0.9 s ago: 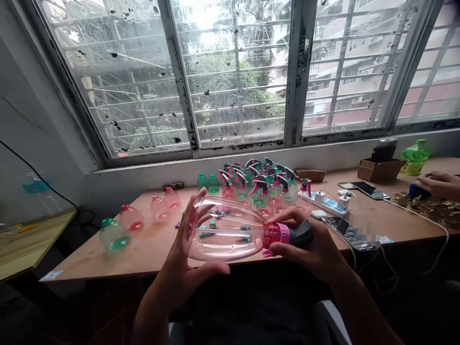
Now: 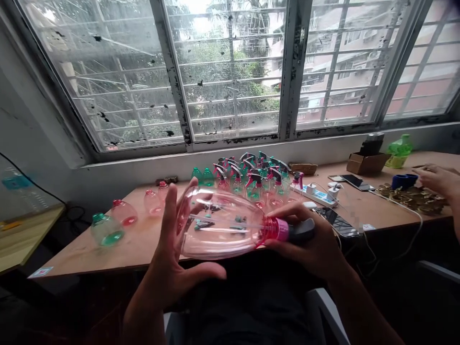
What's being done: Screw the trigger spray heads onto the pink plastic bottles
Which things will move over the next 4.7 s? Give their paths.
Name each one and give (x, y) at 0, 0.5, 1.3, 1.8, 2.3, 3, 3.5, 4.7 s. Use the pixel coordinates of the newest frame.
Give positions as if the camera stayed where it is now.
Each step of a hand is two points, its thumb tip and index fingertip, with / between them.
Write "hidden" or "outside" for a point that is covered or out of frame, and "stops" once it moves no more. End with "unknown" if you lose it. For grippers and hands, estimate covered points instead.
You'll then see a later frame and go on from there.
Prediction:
pink translucent plastic bottle: (221, 224) (215, 222) (197, 242) (203, 227) (200, 230) (209, 206) (223, 196) (212, 192)
pink and grey trigger spray head: (296, 230) (285, 230) (275, 242) (274, 230) (275, 230) (265, 206) (262, 193) (253, 191)
left hand: (224, 267)/(175, 187) (215, 258)/(182, 191) (199, 280)/(166, 203) (201, 249)/(168, 191) (202, 259)/(169, 195) (209, 225)/(178, 179) (221, 209)/(198, 175) (211, 206)/(193, 173)
right hand: (261, 245)/(269, 225) (254, 247)/(263, 224) (245, 264)/(251, 237) (246, 252)/(251, 228) (246, 252)/(254, 228) (242, 222)/(247, 210) (245, 200)/(248, 196) (237, 199)/(241, 192)

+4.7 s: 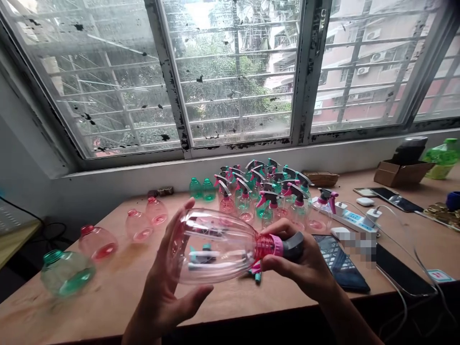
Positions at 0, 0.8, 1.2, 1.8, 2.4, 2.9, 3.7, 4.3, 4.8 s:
pink translucent plastic bottle: (215, 246) (218, 241) (218, 241) (220, 242) (219, 245) (220, 244) (221, 241) (218, 239) (216, 237)
left hand: (213, 276)/(181, 213) (222, 279)/(186, 205) (219, 262)/(185, 208) (223, 273)/(187, 207) (227, 284)/(186, 209) (224, 276)/(190, 209) (215, 264)/(180, 212) (220, 276)/(191, 208) (216, 266)/(193, 210)

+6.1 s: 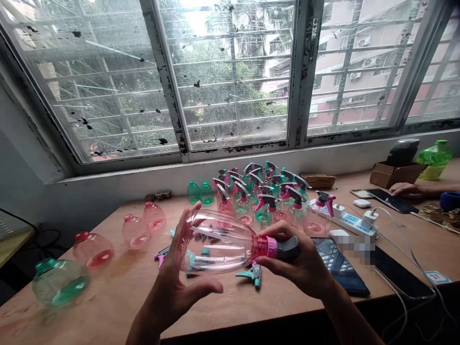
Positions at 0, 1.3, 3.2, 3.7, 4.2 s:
pink translucent plastic bottle: (218, 242) (231, 252) hidden hidden (235, 279)
teal and grey trigger spray head: (252, 273) (252, 273) (212, 245) (209, 249) (209, 249)
left hand: (220, 274)/(202, 220) (225, 272)/(203, 235) (230, 259)/(228, 237) unknown

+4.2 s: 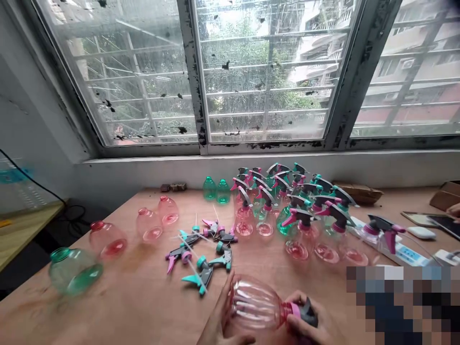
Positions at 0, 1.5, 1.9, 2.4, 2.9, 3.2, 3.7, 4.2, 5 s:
left hand: (248, 343)/(233, 275) (254, 340)/(235, 271) (256, 341)/(235, 271) (263, 339)/(236, 268) stops

